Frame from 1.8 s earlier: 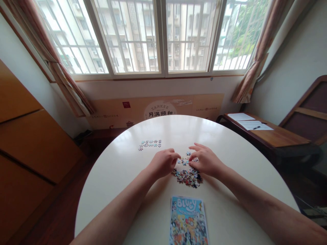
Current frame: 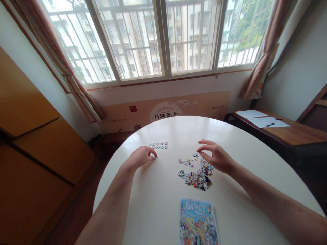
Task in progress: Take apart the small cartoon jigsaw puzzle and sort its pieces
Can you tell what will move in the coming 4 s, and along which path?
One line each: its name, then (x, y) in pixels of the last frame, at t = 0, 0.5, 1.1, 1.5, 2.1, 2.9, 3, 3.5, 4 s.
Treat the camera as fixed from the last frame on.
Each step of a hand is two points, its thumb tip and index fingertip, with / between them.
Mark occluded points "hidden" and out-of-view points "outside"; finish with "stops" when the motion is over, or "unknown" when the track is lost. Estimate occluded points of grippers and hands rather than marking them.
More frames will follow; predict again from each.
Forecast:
left hand: (153, 158)/(156, 157) (151, 152)/(152, 151) (150, 153)/(153, 152) (148, 150)/(150, 150) (150, 153)/(153, 152) (168, 155)/(168, 155) (174, 161)/(173, 160) (175, 166)/(169, 167) (178, 166)/(170, 168)

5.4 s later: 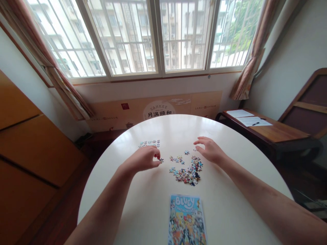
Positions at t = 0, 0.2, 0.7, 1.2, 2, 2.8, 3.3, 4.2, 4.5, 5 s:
small multicolored jigsaw piece: (161, 161) (154, 162) (155, 163) (153, 157) (152, 153) (148, 150) stops
left hand: (158, 164)/(159, 163) (147, 160)/(151, 159) (155, 165)/(155, 164) (141, 151)/(145, 148) (147, 171)/(151, 154) (147, 165)/(147, 152) (148, 165)/(148, 154) (164, 158)/(162, 159) (170, 160)/(162, 166) (170, 164)/(162, 166)
right hand: (197, 147)/(194, 145) (197, 147)/(194, 146) (197, 148)/(194, 147) (197, 147)/(194, 147) (196, 149)/(193, 149) (196, 150)/(193, 150) (196, 150)/(193, 150) (197, 149)/(193, 149) (199, 151)/(192, 153) (199, 156)/(192, 156)

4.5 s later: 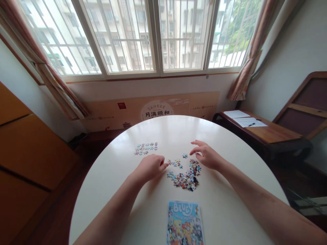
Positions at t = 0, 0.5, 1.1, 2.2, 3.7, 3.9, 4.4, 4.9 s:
right hand: (198, 155)/(191, 156) (198, 160)/(191, 160) (196, 158)/(193, 160) (201, 158)/(200, 159) (199, 158)/(199, 161) (200, 154)/(197, 155) (199, 160)/(193, 161) (199, 158)/(194, 158)

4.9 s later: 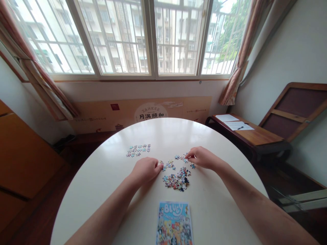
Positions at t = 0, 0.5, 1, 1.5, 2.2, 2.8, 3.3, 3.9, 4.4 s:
small dark-patterned jigsaw piece: hidden hidden hidden hidden hidden hidden hidden (188, 166) (177, 159)
left hand: (163, 165)/(155, 172) (163, 165)/(155, 172) (163, 165)/(155, 172) (163, 165)/(155, 172) (162, 164)/(156, 172) (162, 164)/(155, 172) (162, 164)/(155, 172) (162, 164)/(155, 172) (168, 162)/(165, 162)
right hand: (190, 159)/(186, 160) (188, 169)/(181, 169) (187, 166)/(184, 167) (188, 162)/(181, 163) (191, 169)/(184, 170) (191, 175)/(188, 172) (192, 162)/(187, 163) (191, 167)/(188, 167) (180, 161)/(181, 162)

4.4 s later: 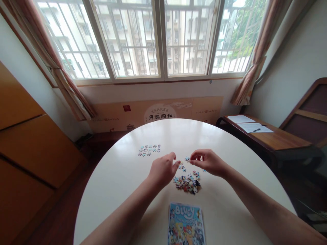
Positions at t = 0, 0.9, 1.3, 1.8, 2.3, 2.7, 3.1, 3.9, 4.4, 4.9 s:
small dark-patterned jigsaw piece: (188, 160) (156, 162) (157, 161) (154, 154) stops
left hand: (178, 163)/(175, 162) (152, 162)/(149, 167) (148, 177)/(155, 161) (153, 168)/(153, 156) (154, 168)/(154, 157) (154, 168)/(154, 157) (155, 167)/(155, 157) (175, 173)/(164, 176) stops
right hand: (191, 162)/(191, 163) (192, 160)/(188, 160) (192, 160)/(188, 161) (192, 162)/(188, 163) (192, 163)/(187, 163) (192, 163)/(187, 163) (192, 163)/(188, 164) (201, 175)/(196, 171) (201, 172)/(198, 174) (201, 172)/(197, 173)

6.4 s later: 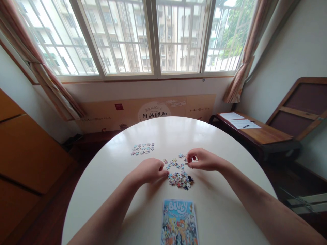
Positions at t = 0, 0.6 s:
left hand: (168, 172)/(158, 176) (180, 166)/(182, 161)

